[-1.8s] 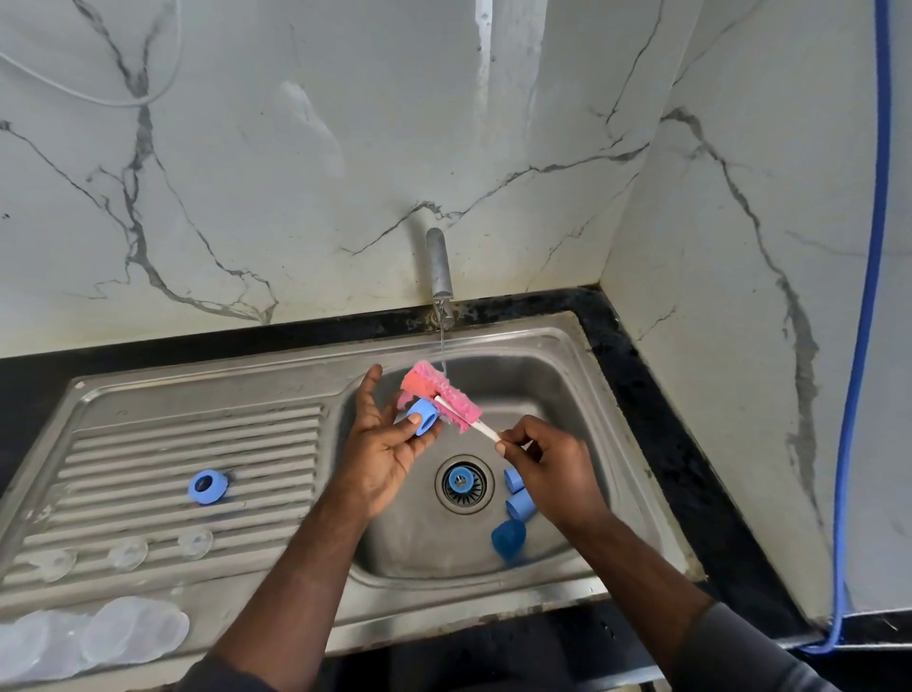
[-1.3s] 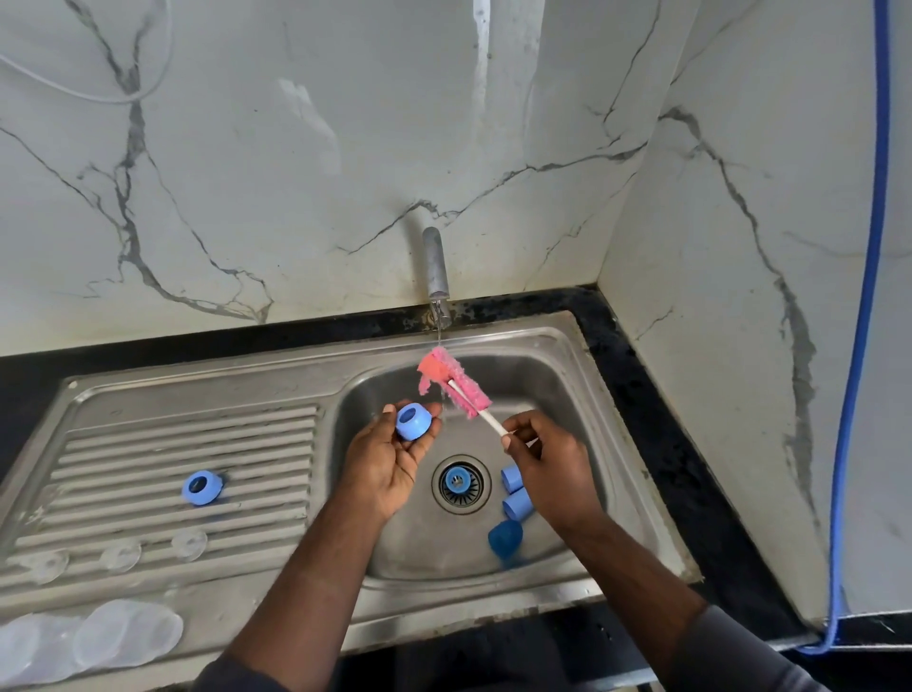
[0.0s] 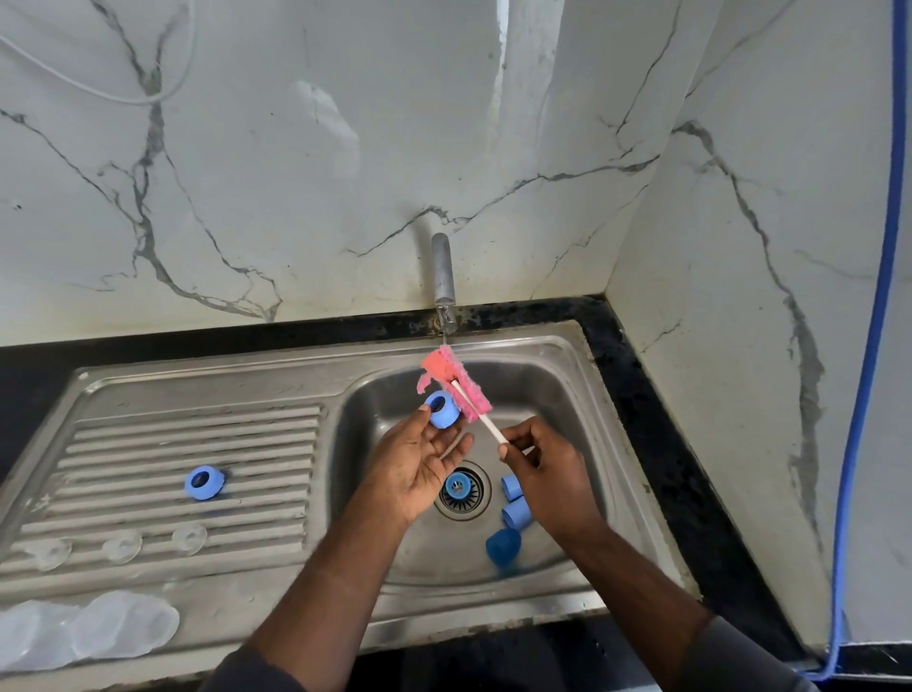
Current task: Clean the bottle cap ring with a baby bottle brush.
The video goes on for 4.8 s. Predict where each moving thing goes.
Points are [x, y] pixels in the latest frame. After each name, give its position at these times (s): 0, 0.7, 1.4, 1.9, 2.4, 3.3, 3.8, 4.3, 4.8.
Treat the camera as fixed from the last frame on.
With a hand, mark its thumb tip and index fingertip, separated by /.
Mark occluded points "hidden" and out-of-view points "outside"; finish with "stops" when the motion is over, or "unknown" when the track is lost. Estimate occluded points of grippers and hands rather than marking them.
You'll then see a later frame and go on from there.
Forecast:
pink sponge bottle brush with white handle: [470, 399] [486, 408] [474, 420] [463, 438] [466, 434] [454, 426] [454, 424] [449, 427] [459, 424]
periwinkle blue bottle cap ring: [440, 410] [420, 416] [401, 420] [411, 409] [406, 421] [400, 415] [402, 410] [396, 420] [408, 416]
left hand: [432, 408]/[450, 406] [438, 424]/[424, 403] [397, 412]/[411, 408] [406, 399]/[435, 408] [405, 408]/[418, 418] [399, 421]/[408, 401] [400, 425]/[404, 395] [395, 432]/[398, 404] [408, 428]/[411, 399]
right hand: [505, 446]/[506, 445] [527, 455]/[517, 441] [520, 468]/[506, 456] [508, 475]/[494, 458] [523, 463]/[501, 447] [495, 433]/[495, 434] [491, 438]/[497, 448] [483, 452]/[498, 445] [496, 456]/[505, 437]

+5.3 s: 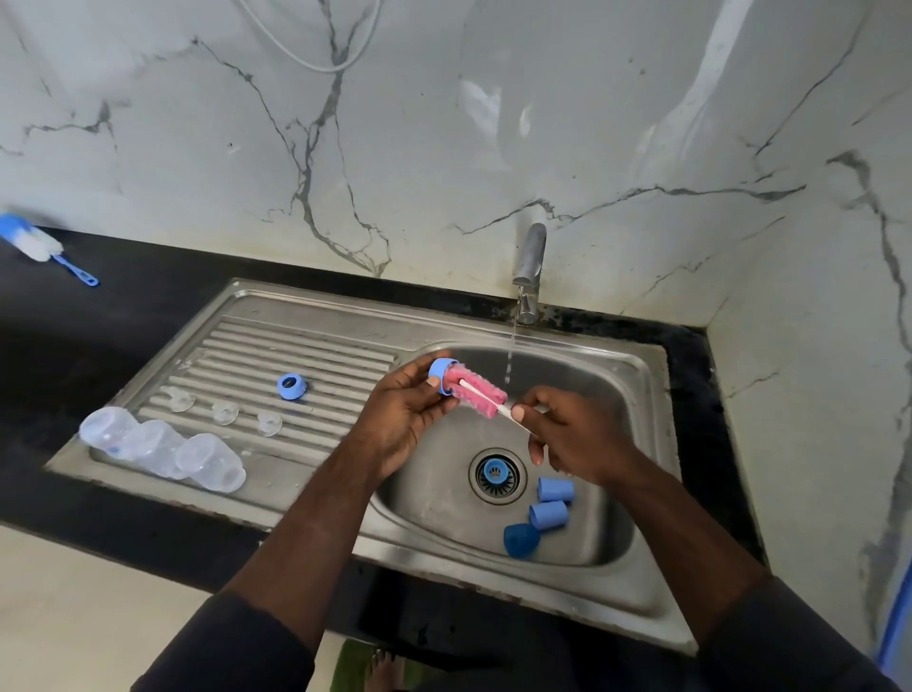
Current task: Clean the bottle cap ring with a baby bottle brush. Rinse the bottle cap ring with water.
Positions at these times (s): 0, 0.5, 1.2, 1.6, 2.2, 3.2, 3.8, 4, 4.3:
pink sponge bottle brush with white handle: [490, 398] [591, 416] [701, 473] stops
periwinkle blue bottle cap ring: [443, 375] [459, 399] [524, 437] [516, 356] [512, 337] [520, 343] [521, 343] [519, 351] [524, 342]
left hand: [437, 383]/[448, 359] [446, 401]/[462, 386] [513, 427]/[532, 423] [515, 362]/[518, 352] [508, 327]/[511, 330] [515, 345]/[516, 333] [508, 330]/[514, 342] [505, 346]/[515, 347] [514, 342]/[521, 332]
right hand: [519, 408]/[517, 422] [605, 454]/[613, 461] [691, 493]/[715, 469] [509, 371]/[515, 350] [501, 354]/[512, 332] [511, 357]/[516, 339] [511, 352]/[523, 340] [498, 357]/[515, 342] [512, 342]/[522, 336]

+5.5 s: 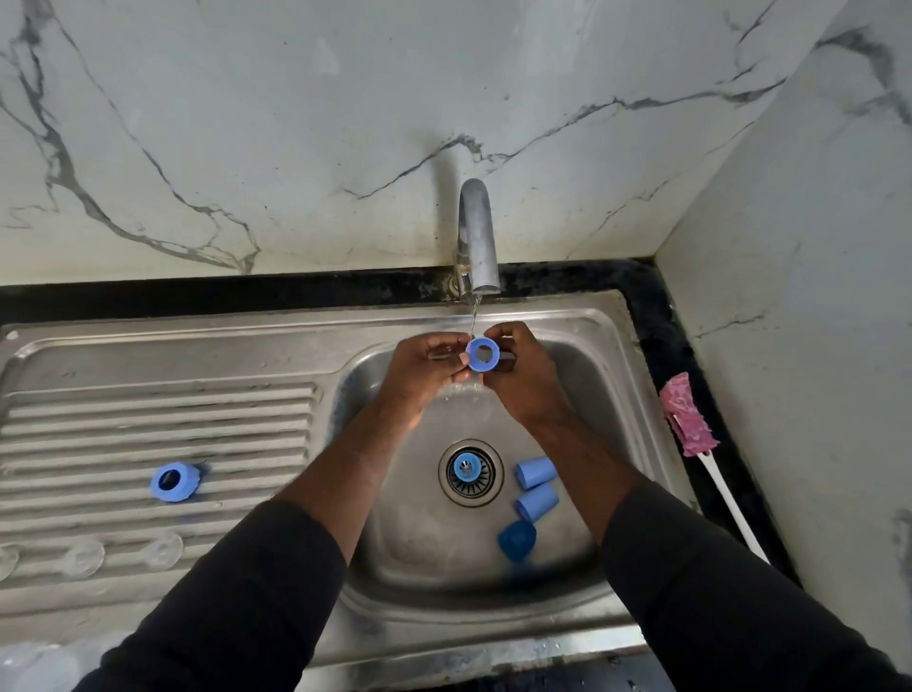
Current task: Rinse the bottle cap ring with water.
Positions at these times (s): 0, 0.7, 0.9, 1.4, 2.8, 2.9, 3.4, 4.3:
periwinkle blue bottle cap ring: [483, 354] [467, 371] [475, 361] [473, 357] [261, 441] [214, 438] [106, 480] [99, 488]
left hand: [469, 361]/[471, 342] [451, 373]/[455, 370] [462, 379]/[466, 365] [469, 350]/[467, 346] [213, 474]/[213, 479] [134, 476]/[144, 477] outside [373, 482]/[371, 482]
right hand: [477, 372]/[488, 347] [459, 390]/[465, 370] [475, 382]/[475, 351] [466, 375]/[471, 344] [247, 474]/[259, 440] [199, 474]/[207, 434] [95, 495]/[82, 479] [474, 467]/[458, 467]

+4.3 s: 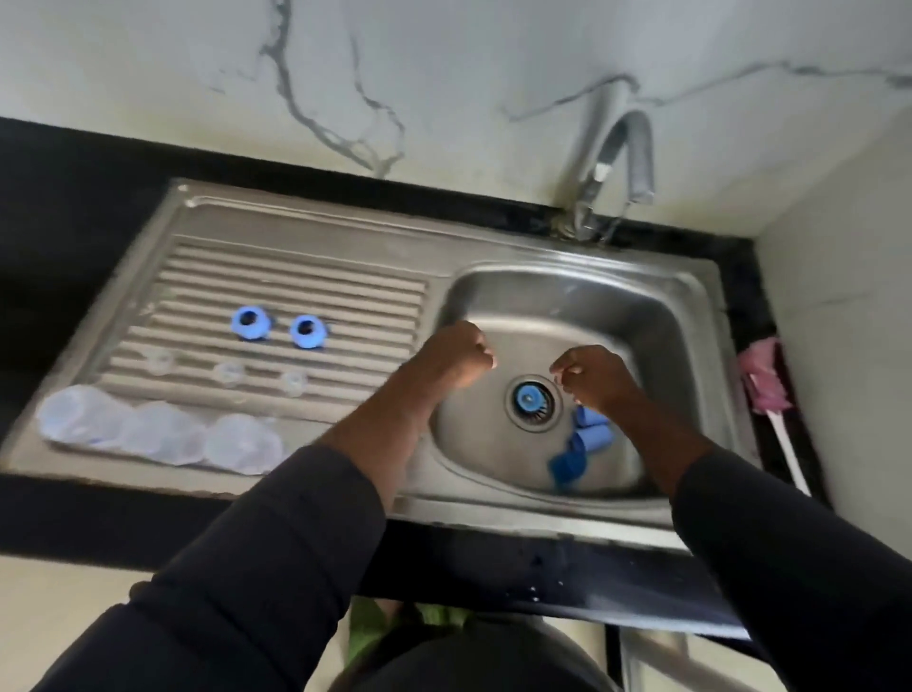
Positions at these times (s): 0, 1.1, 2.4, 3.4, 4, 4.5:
sky blue bottle cap ring: [529, 398] hidden [548, 323] [580, 276] [579, 299] [573, 296]
left hand: [490, 365]/[484, 368] [518, 386]/[519, 388] [529, 334]/[526, 326] [586, 279]/[584, 264] [588, 306]/[591, 276] [583, 280]/[577, 288]
right hand: [568, 382]/[554, 380] [549, 413]/[540, 411] [560, 330]/[559, 329] [600, 262]/[587, 269] [607, 291]/[595, 290] [574, 308]/[579, 277]

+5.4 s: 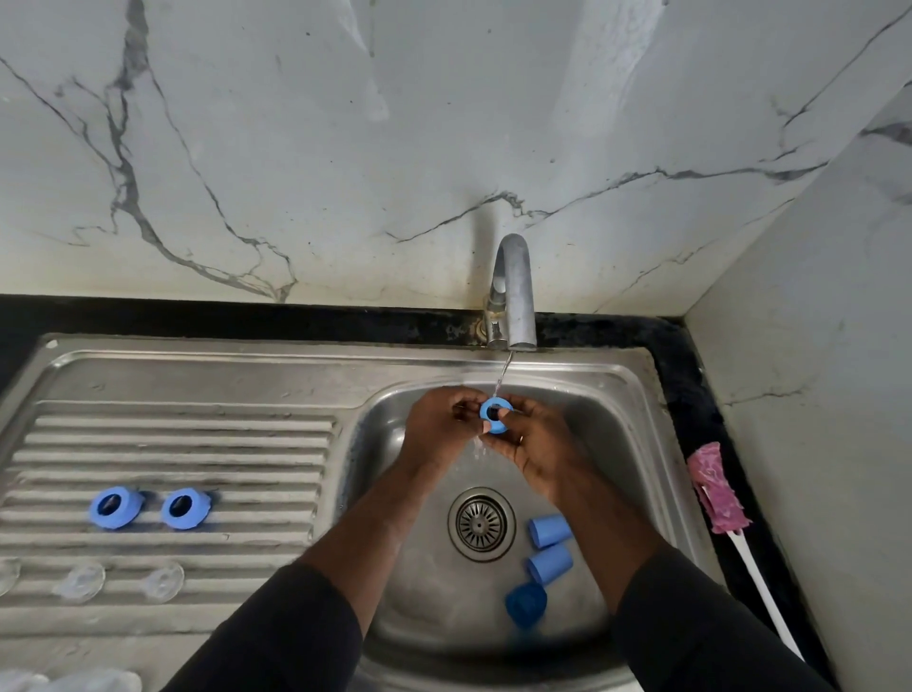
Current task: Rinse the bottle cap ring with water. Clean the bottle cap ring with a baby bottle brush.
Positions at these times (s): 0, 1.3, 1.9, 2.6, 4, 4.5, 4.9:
pink sponge bottle brush with white handle: [728, 517] [728, 517] [728, 517] [728, 517] [730, 520] [617, 485] [498, 491]
sky blue bottle cap ring: [496, 415] [488, 418] [492, 412] [481, 406] [669, 565] [520, 501] [421, 463]
left hand: [492, 427]/[489, 403] [473, 431]/[477, 409] [477, 402]/[487, 399] [476, 403]/[478, 395] [663, 553]/[673, 542] [508, 498]/[521, 499] [413, 467]/[424, 465]
right hand: [497, 413]/[491, 403] [484, 433]/[483, 405] [482, 432]/[489, 392] [474, 423]/[469, 404] [773, 589]/[773, 588] [658, 555]/[669, 563] [542, 552]/[531, 553]

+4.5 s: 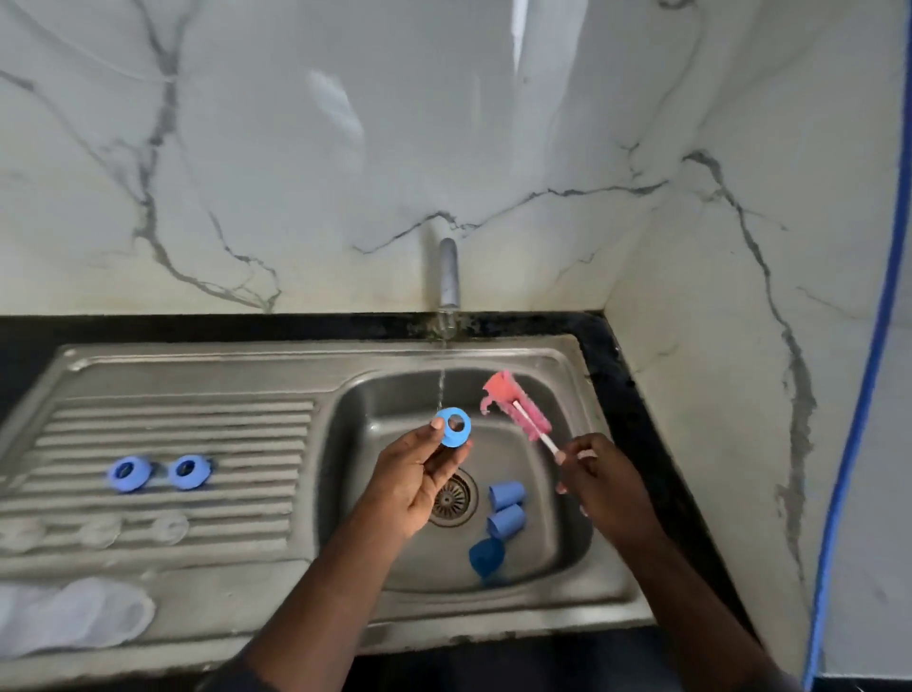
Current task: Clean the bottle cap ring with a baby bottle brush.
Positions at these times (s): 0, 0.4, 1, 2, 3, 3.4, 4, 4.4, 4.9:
pink sponge bottle brush with white handle: [533, 419] [431, 420] [411, 416] [424, 425] [410, 428] [411, 432] [420, 437] [425, 440] [450, 435]
sky blue bottle cap ring: [453, 427] [375, 398] [361, 408] [372, 414] [380, 429] [371, 423] [356, 419] [367, 430] [382, 396]
left hand: [442, 423]/[456, 428] [368, 401]/[377, 401] [349, 409]/[362, 408] [370, 413]/[378, 415] [378, 414]/[383, 422] [363, 425]/[367, 425] [348, 427]/[349, 429] [365, 428]/[365, 430] [367, 410]/[377, 396]
right hand: [563, 463]/[569, 465] [467, 453]/[456, 449] [442, 457]/[433, 438] [455, 470]/[448, 449] [443, 466]/[439, 441] [447, 472]/[440, 447] [459, 473]/[449, 447] [465, 471]/[456, 448] [492, 464]/[474, 451]

